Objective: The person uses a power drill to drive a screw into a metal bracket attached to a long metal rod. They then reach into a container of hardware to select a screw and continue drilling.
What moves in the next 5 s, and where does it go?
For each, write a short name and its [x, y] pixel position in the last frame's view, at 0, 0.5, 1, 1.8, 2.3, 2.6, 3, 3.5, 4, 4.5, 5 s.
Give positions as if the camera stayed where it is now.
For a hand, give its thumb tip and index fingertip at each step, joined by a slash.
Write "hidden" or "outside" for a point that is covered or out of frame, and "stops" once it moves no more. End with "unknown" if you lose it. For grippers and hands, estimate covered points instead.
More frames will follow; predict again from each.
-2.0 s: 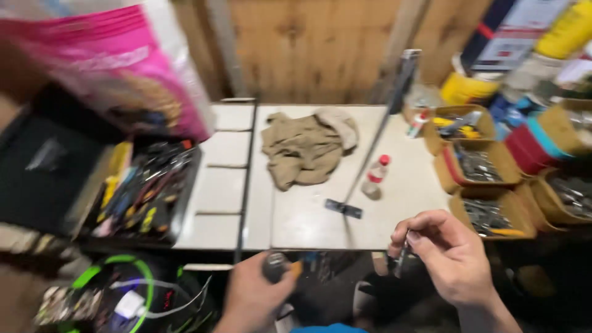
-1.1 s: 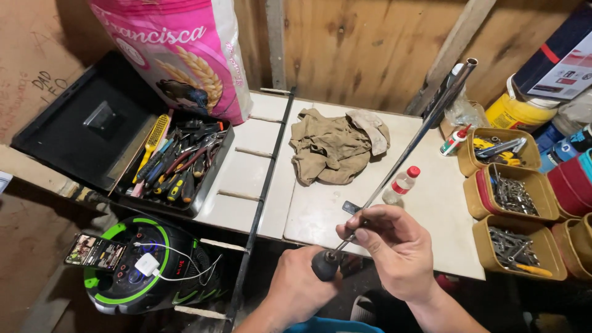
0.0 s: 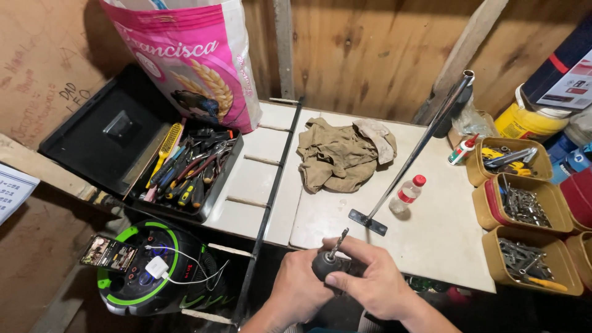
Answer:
orange power drill: [327, 269] [326, 276] [325, 273] [331, 266] [347, 277] [339, 270] [339, 272] [342, 276] [339, 278] [337, 274] [337, 289]
steel drill bit: [339, 242] [333, 250] [328, 243] [341, 238] [353, 267] [353, 250] [360, 248] [368, 256] [365, 263] [356, 259] [362, 276]
left hand: [334, 282]/[328, 276] [340, 292]/[316, 285] [338, 284]/[319, 280] [345, 277]/[335, 273] [351, 295]/[344, 283] [337, 286]/[341, 276] [349, 290]/[337, 283] [348, 302]/[331, 290] [345, 301]/[331, 293] [335, 291]/[330, 293] [344, 314]/[325, 304]
right hand: [326, 276]/[323, 244] [310, 284]/[332, 260] [321, 280]/[319, 254] [324, 268]/[332, 248] [339, 295]/[341, 262] [332, 281]/[348, 267] [337, 268]/[357, 271] [331, 281]/[355, 270] [329, 290]/[350, 275] [322, 270]/[348, 281] [323, 292]/[348, 286]

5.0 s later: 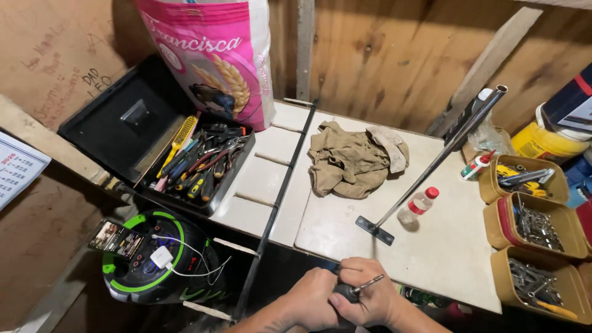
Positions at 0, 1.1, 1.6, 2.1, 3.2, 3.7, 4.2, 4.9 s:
orange power drill: [344, 293] [301, 264] [290, 252] [285, 257] [306, 252] [361, 205] [372, 198] [373, 200]
steel drill bit: [370, 282] hidden [335, 211] [323, 211] [339, 214] hidden hidden hidden
small clear bottle with red cap: [417, 205] [417, 205] [417, 205] [400, 202] [401, 197] [434, 223] [435, 219] [488, 199]
right hand: [331, 295]/[356, 291] [339, 210]/[348, 231] [410, 224]/[428, 226] [404, 210]/[399, 195] [399, 206]/[398, 189] [418, 230]/[432, 220] [422, 237]/[443, 219] [546, 156]/[553, 124]

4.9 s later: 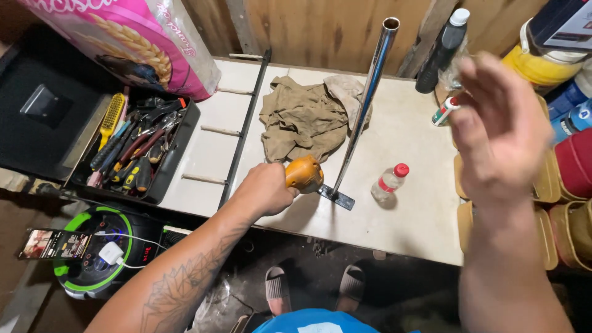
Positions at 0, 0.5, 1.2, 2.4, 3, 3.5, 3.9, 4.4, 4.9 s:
orange power drill: [302, 175] [304, 177] [301, 173] [301, 171] [302, 172] [312, 169] [317, 167] [315, 162] [317, 157]
chrome rod with flat bracket: [363, 111] [349, 148] [350, 142] [350, 141] [349, 141] [349, 141] [352, 137] stops
left hand: [294, 191]/[281, 184] [289, 192]/[282, 184] [290, 189]/[278, 180] [291, 188]/[280, 179] [290, 188]/[282, 181] [322, 184]/[299, 173] [305, 186]/[300, 176] [317, 179]/[299, 174] [297, 179]/[298, 173]
right hand: [459, 117]/[479, 65] [372, 41]/[357, 83] [373, 28]/[358, 74] [370, 29]/[358, 74] [369, 31]/[356, 76] [380, 34]/[356, 80] [385, 29]/[366, 80] [387, 27]/[370, 76] [385, 29]/[368, 75]

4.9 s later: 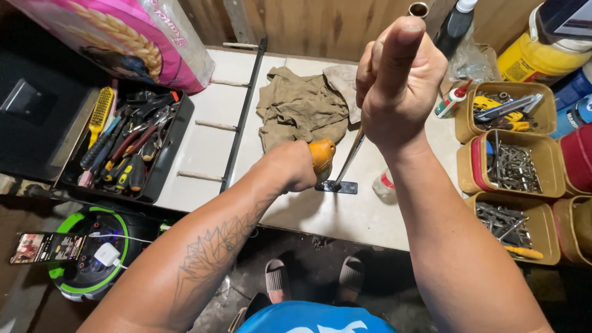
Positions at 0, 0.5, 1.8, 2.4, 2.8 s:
orange power drill: [320, 156] [324, 158] [334, 150] [319, 163] [318, 165]
chrome rod with flat bracket: [361, 135] [363, 134] [375, 139] stops
left hand: [299, 180]/[299, 172] [305, 182]/[303, 172] [318, 173]/[315, 164] [300, 185]/[298, 174] [299, 188]/[297, 173]

